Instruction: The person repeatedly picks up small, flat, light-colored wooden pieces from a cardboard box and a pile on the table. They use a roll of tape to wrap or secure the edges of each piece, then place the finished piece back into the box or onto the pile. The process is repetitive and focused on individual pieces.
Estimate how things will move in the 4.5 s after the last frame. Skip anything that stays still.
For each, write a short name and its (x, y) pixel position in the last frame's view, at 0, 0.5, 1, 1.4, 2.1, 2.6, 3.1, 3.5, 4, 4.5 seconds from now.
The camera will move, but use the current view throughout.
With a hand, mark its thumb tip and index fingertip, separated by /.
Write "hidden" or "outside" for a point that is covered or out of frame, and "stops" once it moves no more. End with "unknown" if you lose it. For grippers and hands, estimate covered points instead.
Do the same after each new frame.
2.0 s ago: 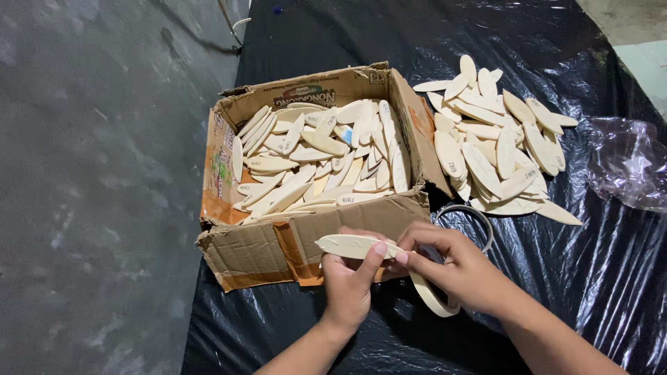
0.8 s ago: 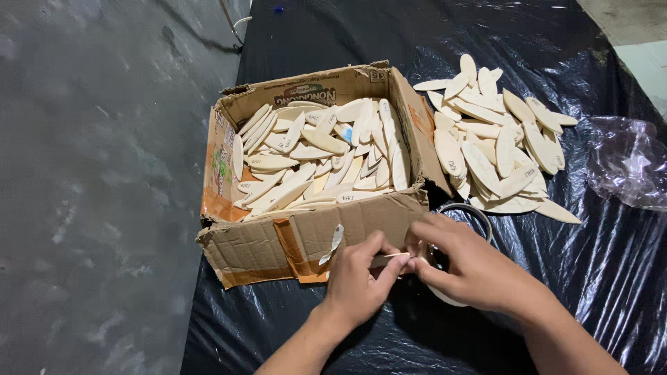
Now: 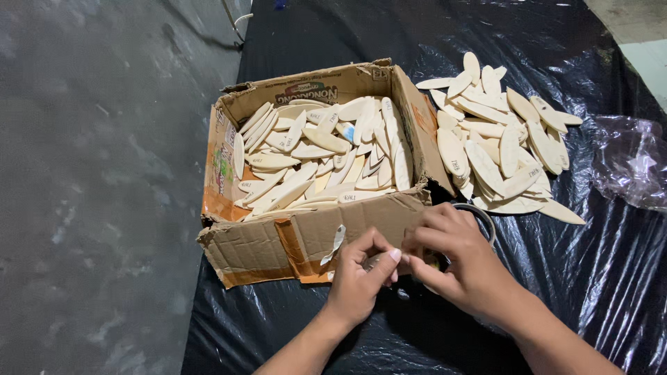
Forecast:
roll of masking tape: (438, 257) (433, 256) (433, 257) (427, 261) (423, 275) (424, 288) (426, 267) stops
flat oval wooden piece: (379, 261) (383, 263) (375, 262) (374, 248) (372, 249) (367, 256) (373, 241) (385, 243) stops
left hand: (399, 251)/(389, 264) (393, 244)/(391, 257) (378, 233)/(383, 243) (391, 244)/(388, 233) (395, 251)/(389, 249) (385, 253)/(382, 255) (371, 232)/(373, 223) (386, 237)/(387, 230) (388, 242)/(386, 234) (388, 244)/(386, 236)
right hand: (403, 259)/(408, 260) (390, 253)/(406, 246) (401, 253)/(408, 252) (403, 252)/(402, 238) (402, 262)/(399, 251) (397, 267)/(392, 269) (405, 238)/(399, 243) (397, 238)/(395, 249) stops

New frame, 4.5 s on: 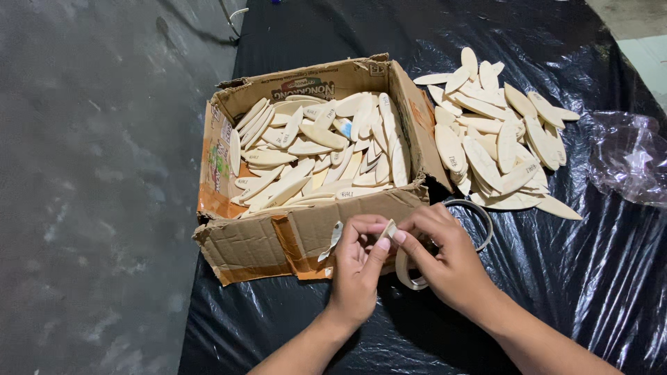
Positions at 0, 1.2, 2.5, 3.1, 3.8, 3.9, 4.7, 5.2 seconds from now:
roll of masking tape: (419, 260) (433, 255) (443, 269) (453, 266) (456, 284) (459, 283) stops
flat oval wooden piece: (384, 239) (389, 247) (397, 247) (398, 248) (401, 249) (403, 252) stops
left hand: (385, 239)/(383, 231) (394, 245)/(393, 239) (394, 243)/(390, 242) (404, 253)/(391, 243) (391, 247)/(359, 249) (389, 248)/(359, 253) (399, 256)/(372, 268) (398, 257)/(371, 272)
right hand: (395, 233)/(396, 243) (396, 261)/(409, 255) (403, 244)/(418, 250) (409, 250)/(417, 246) (411, 256)/(406, 229) (412, 256)/(414, 255) (411, 257)/(412, 264) (412, 256)/(414, 264)

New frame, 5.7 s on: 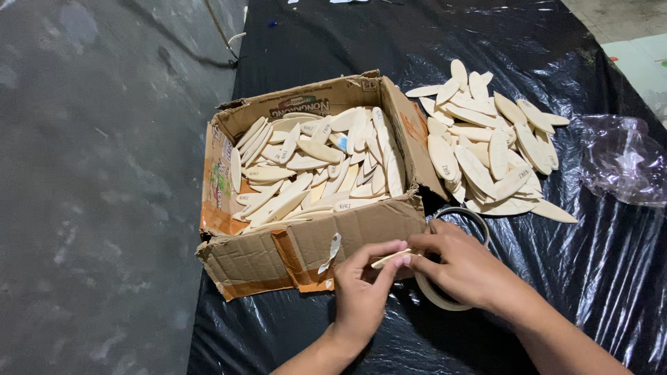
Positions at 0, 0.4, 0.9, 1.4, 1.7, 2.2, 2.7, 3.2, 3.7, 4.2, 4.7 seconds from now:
roll of masking tape: (448, 279) (448, 282) (440, 282) (434, 278) (438, 284) (453, 282) (451, 283) (446, 282) (439, 287) (457, 284) (448, 279)
flat oval wooden piece: (395, 257) (392, 259) (393, 256) (387, 254) (386, 254) (390, 257) (391, 259) (388, 257) (380, 262) (377, 261) (372, 260)
left hand: (401, 256)/(401, 244) (395, 254)/(391, 251) (393, 254)/(382, 246) (391, 251)/(390, 244) (383, 248)/(384, 242) (386, 255)/(386, 256) (390, 259)/(389, 260) (397, 258)/(388, 251) (392, 253)/(399, 250) (385, 253)/(389, 252) (379, 250)/(381, 250)
right hand: (404, 258)/(405, 258) (403, 259)/(409, 263) (396, 261)/(407, 258) (397, 258)/(405, 255) (394, 271)/(414, 252) (406, 259)/(420, 272) (407, 257)/(421, 272) (403, 253)/(417, 265) (396, 260)/(414, 267) (415, 262)/(413, 249) (406, 259)/(406, 277)

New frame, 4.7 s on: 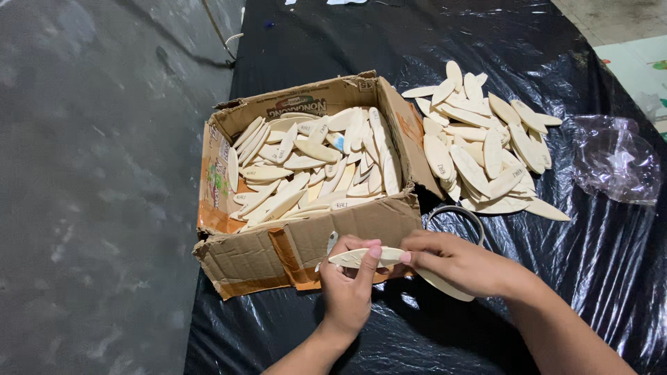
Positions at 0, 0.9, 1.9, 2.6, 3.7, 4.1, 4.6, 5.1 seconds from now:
roll of masking tape: (444, 275) (436, 277) (432, 271) (431, 272) (431, 268) (423, 261) (428, 254) (425, 255)
flat oval wooden piece: (369, 257) (364, 257) (358, 247) (354, 250) (357, 247) (358, 244) (357, 251) (357, 256)
left hand: (376, 248)/(377, 247) (385, 250)/(386, 250) (379, 246)/(383, 244) (375, 246)/(376, 248) (385, 249)/(382, 244) (389, 253)/(379, 246) (392, 261)/(376, 256) (392, 268)/(371, 263)
right hand: (402, 256)/(402, 274) (392, 257)/(396, 278) (396, 253)/(398, 257) (393, 252)/(394, 262) (394, 251)/(400, 261) (394, 260)/(400, 258) (398, 273)/(413, 270) (403, 272)/(414, 275)

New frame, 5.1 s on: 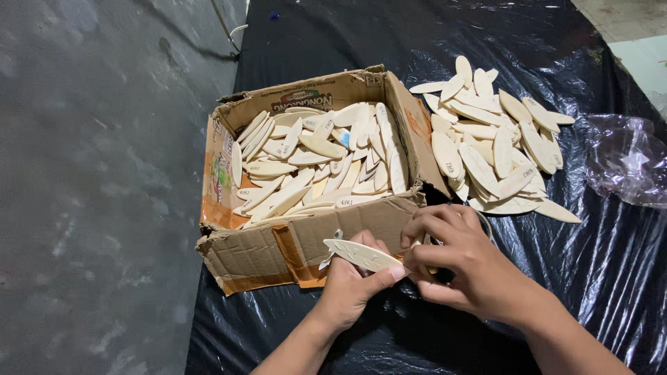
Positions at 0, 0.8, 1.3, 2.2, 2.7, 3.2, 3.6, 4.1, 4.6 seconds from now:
roll of masking tape: (435, 257) (449, 239) (454, 275) (459, 266) (491, 143) (499, 157) (532, 153) (515, 164) (521, 160)
flat oval wooden piece: (364, 256) (376, 250) (403, 234) (413, 249) (452, 109) (432, 121) stops
left hand: (400, 270)/(378, 264) (405, 276)/(394, 272) (403, 261)/(394, 267) (401, 273)/(405, 289) (396, 251)/(407, 259) (342, 213)/(351, 219) (264, 155)/(268, 145) (269, 152)/(284, 152) (289, 152)/(292, 140)
right hand: (411, 275)/(423, 277) (416, 255)/(421, 245) (424, 277)/(416, 260) (429, 260)/(430, 247) (469, 110)/(471, 109) (481, 136)/(491, 125) (515, 143)/(549, 125) (494, 162)/(523, 140) (499, 160)/(529, 138)

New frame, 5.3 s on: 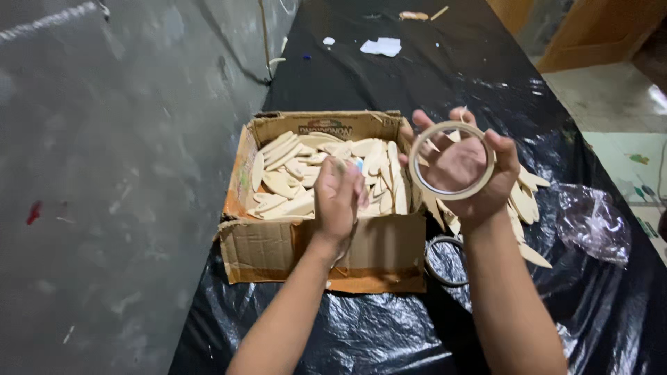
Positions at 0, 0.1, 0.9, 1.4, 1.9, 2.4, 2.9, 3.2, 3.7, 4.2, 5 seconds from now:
roll of masking tape: (451, 160) (475, 155) (403, 205) (407, 214) (402, 206) (405, 200) (425, 205) (409, 224) (402, 219) (397, 218) (397, 217)
flat oval wooden piece: (339, 177) (352, 185) (355, 199) (351, 205) (342, 205) (369, 222) (370, 218) (373, 208) (371, 200) stops
left hand: (354, 165)/(348, 178) (366, 176)/(362, 189) (384, 191)/(379, 185) (378, 192)/(374, 195) (352, 195)/(370, 193) (382, 223)/(381, 195) (362, 188)/(375, 199) (371, 189)/(370, 184) (372, 193)/(376, 190) stops
right hand: (489, 135)/(461, 123) (531, 133)/(491, 106) (382, 220)/(375, 180) (381, 217)/(391, 175) (378, 193)/(380, 201) (396, 190)/(397, 191) (415, 170)/(409, 187) (385, 187)/(392, 206) (377, 184)/(387, 202) (376, 183)/(384, 203) (375, 188)/(385, 202)

